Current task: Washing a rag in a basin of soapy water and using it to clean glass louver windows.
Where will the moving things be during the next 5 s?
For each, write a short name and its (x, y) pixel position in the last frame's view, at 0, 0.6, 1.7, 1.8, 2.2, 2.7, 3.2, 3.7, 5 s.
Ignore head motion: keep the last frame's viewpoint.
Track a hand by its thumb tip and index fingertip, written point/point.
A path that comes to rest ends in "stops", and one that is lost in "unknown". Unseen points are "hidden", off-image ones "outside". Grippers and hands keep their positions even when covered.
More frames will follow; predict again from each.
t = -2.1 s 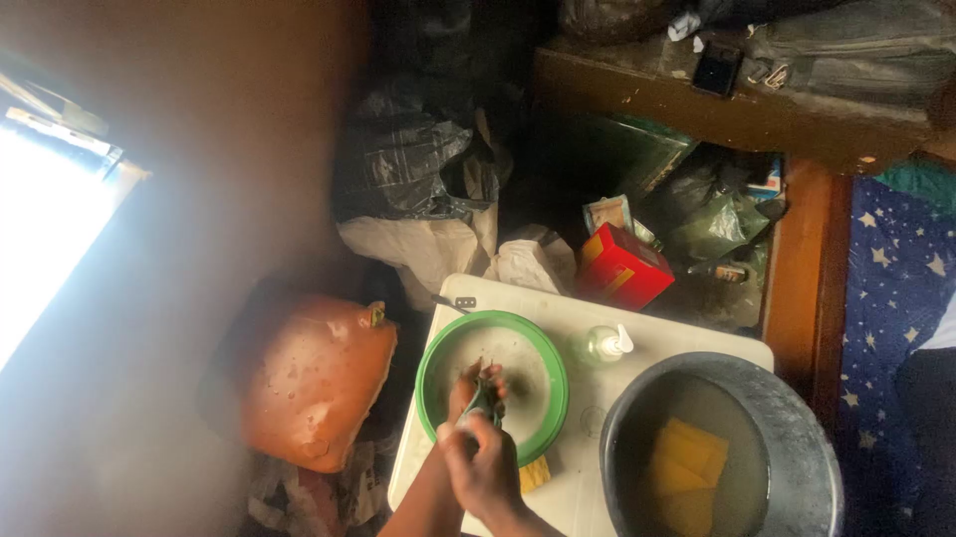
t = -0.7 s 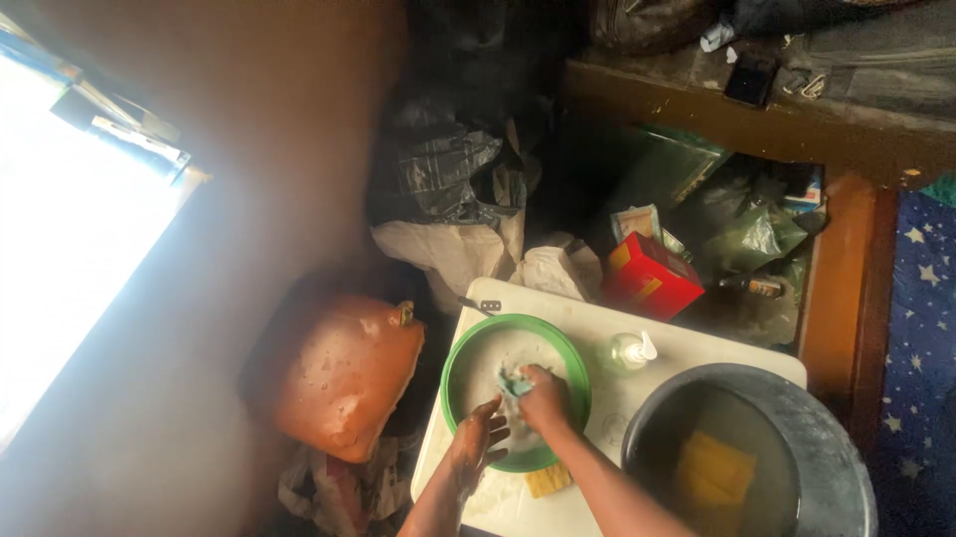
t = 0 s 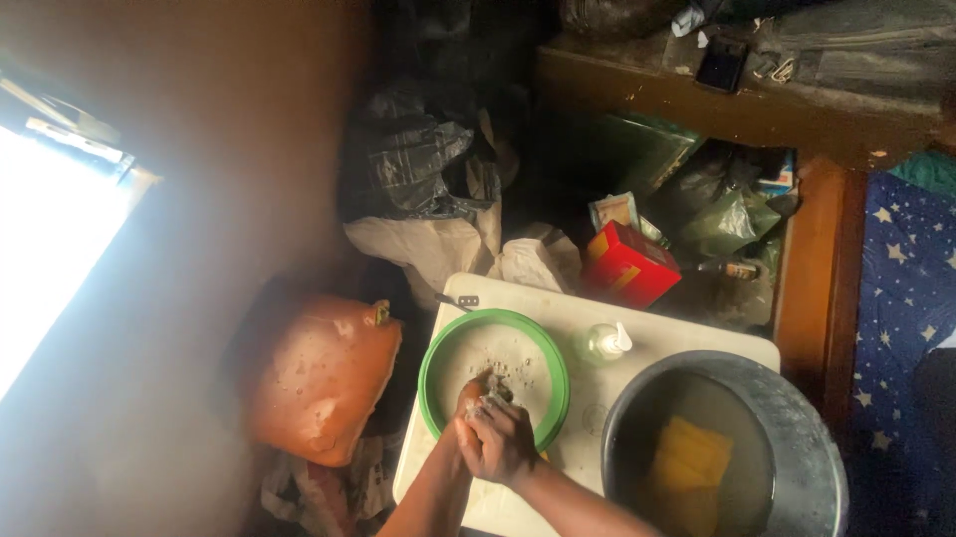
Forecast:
teal cleaning rag: (491, 392) (488, 412) (503, 396) (507, 385) (500, 387) (504, 380) (501, 376) (521, 382) (529, 391)
left hand: (486, 365)/(502, 383) (468, 390)/(488, 395) (483, 356)/(524, 372) (493, 357)/(522, 369) (495, 376)/(505, 382) (487, 384)/(494, 385) (504, 408)/(476, 368) (499, 392)/(489, 382) (509, 373)/(494, 374)
right hand: (461, 424)/(470, 426) (491, 372)/(505, 383) (502, 404)/(501, 410) (488, 406)/(488, 417) (502, 366)/(513, 376) (522, 343)/(533, 349) (513, 382)/(509, 365) (559, 379)/(546, 368) (522, 378)/(499, 373)

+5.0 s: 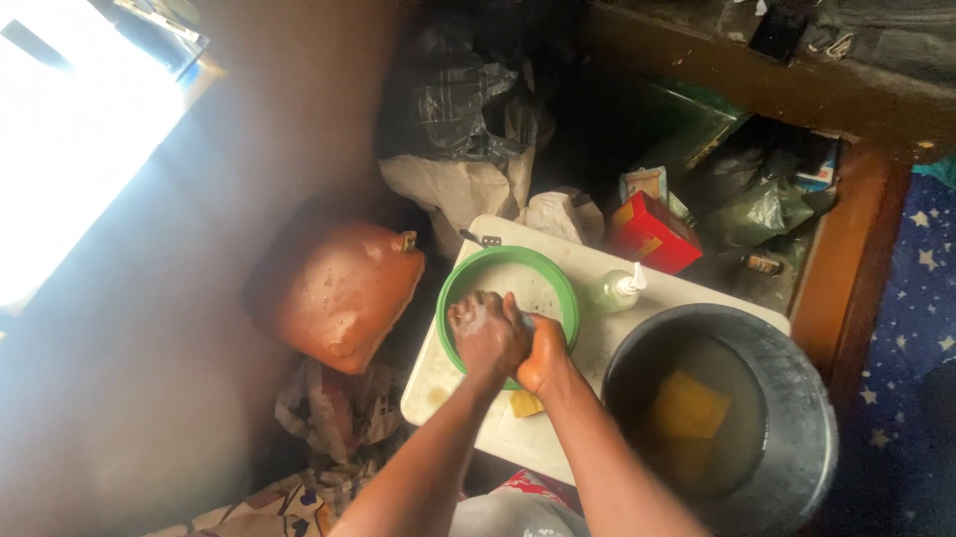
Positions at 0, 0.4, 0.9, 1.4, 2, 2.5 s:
teal cleaning rag: (526, 321) (529, 330) (532, 340) (521, 318) stops
left hand: (510, 297)/(495, 299) (522, 318)/(517, 318) (522, 331)/(513, 302) (520, 338)/(508, 311) (542, 341)/(523, 329) (530, 324)/(522, 326)
right hand: (521, 311)/(500, 304) (525, 305)/(514, 306) (526, 310)/(520, 305) (520, 299)/(518, 307) (528, 311)/(524, 326) (530, 303)/(530, 309)

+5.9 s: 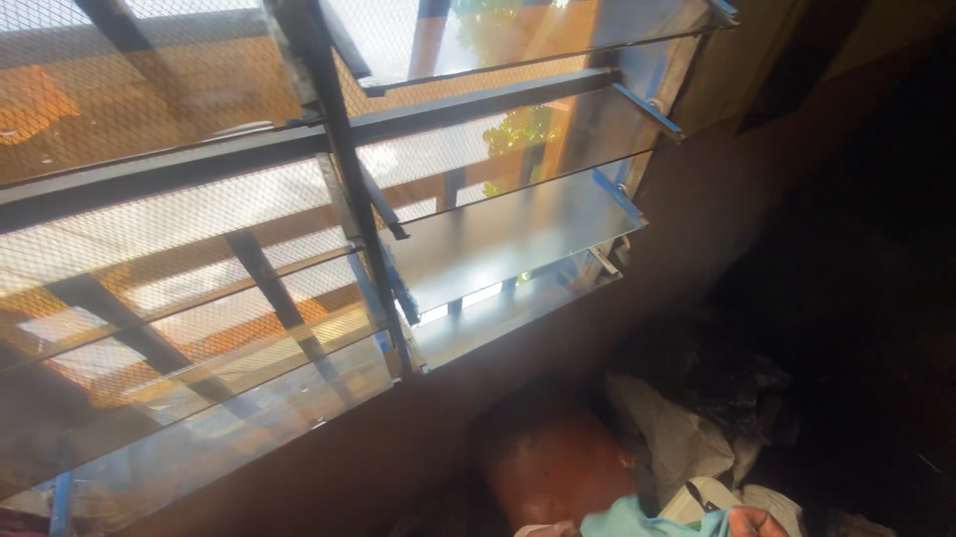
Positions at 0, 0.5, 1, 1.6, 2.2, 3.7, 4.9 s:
teal cleaning rag: hidden hidden (563, 524) (576, 335) (507, 203) (472, 212) (669, 279)

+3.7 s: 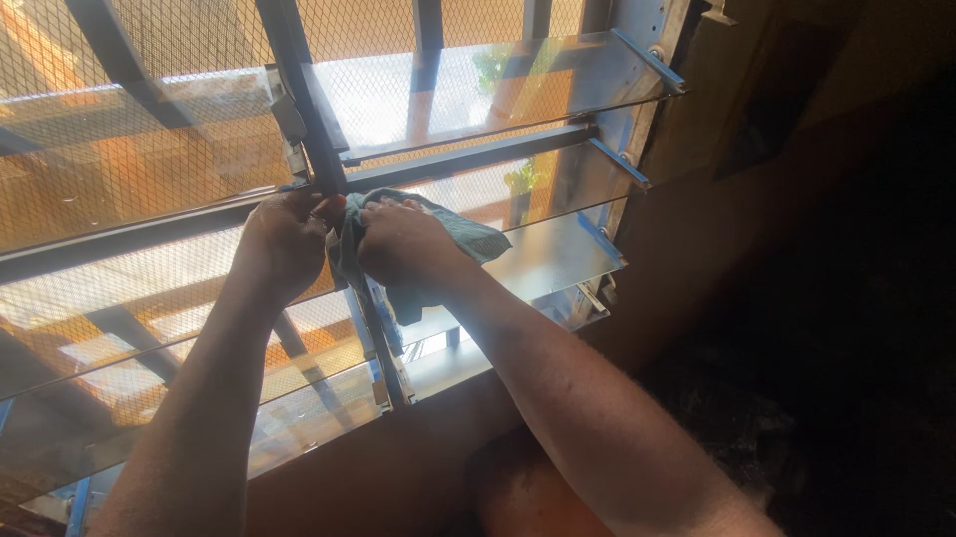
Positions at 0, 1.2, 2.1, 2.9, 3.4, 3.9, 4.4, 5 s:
teal cleaning rag: (426, 242) (630, 304) (610, 289) (615, 271) (615, 297) (618, 290) (618, 288) (636, 304)
left hand: (326, 216)/(343, 208) (497, 318)/(496, 312) (480, 308)/(485, 302) stops
right hand: (370, 244)/(369, 234) (650, 277)/(638, 271) (636, 254)/(628, 265) (639, 253)/(637, 252) (611, 253)/(614, 251) (633, 250)/(632, 242) (636, 245)/(635, 245) (624, 255)/(626, 258)

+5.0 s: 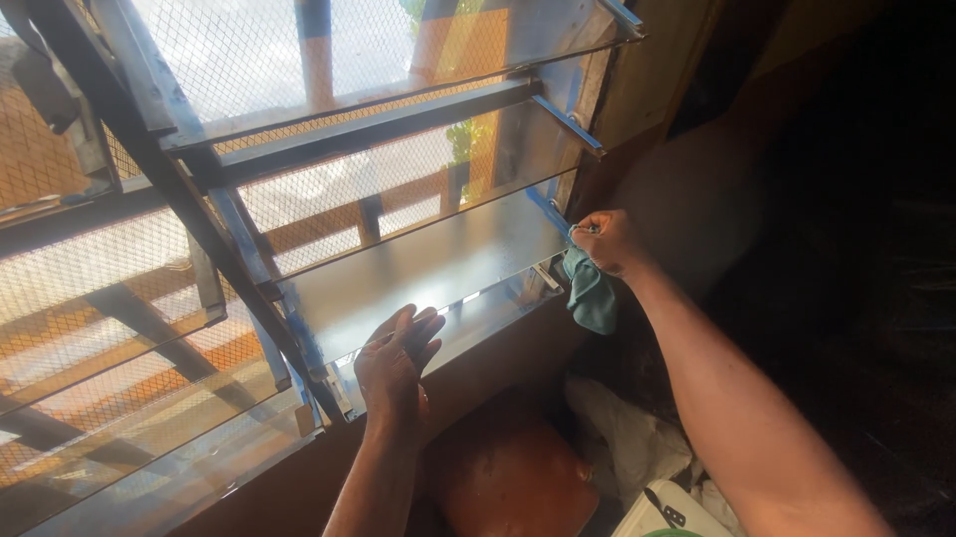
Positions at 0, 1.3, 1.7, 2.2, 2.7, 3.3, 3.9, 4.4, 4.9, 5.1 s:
teal cleaning rag: (589, 289) (562, 292) (560, 260) (559, 269) (569, 274) (568, 288) (550, 294) (535, 260) (572, 274) (553, 269)
right hand: (573, 235)/(575, 238) (606, 234)/(600, 239) (566, 231)/(567, 226) (565, 230)/(570, 224) (574, 228)/(569, 225) (589, 246)/(582, 236) (581, 258)/(566, 250) (603, 243)/(561, 228) (575, 230)/(573, 225) (554, 233)/(557, 231)

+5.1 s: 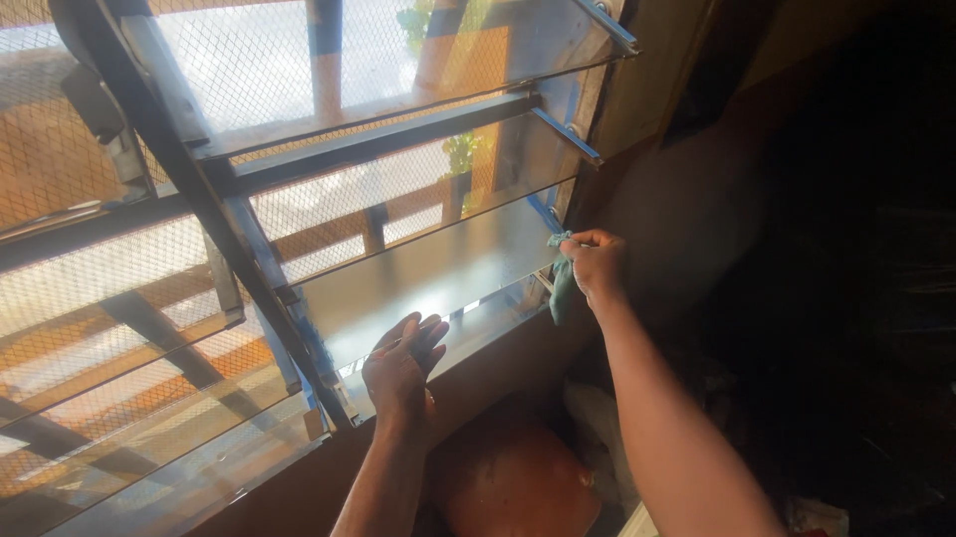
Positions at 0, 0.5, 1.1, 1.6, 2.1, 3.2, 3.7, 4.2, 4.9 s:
teal cleaning rag: (562, 274) (570, 272) (586, 250) (581, 253) (576, 253) (619, 288) (549, 372) (517, 413) (502, 467)
left hand: (410, 323)/(413, 313) (414, 320)/(418, 312) (415, 319)/(420, 312) (414, 321)/(420, 311) (412, 322)/(420, 312) (416, 324)/(422, 315) (522, 394)/(521, 370) (516, 387)/(515, 369) (472, 450)/(472, 436)
right hand: (563, 240)/(565, 237) (585, 240)/(583, 233) (588, 246)/(576, 234) (582, 248)/(572, 238) (589, 242)/(577, 236) (642, 262)/(647, 251) (585, 352)/(586, 339) (546, 406)/(513, 393) (547, 427)/(524, 427)

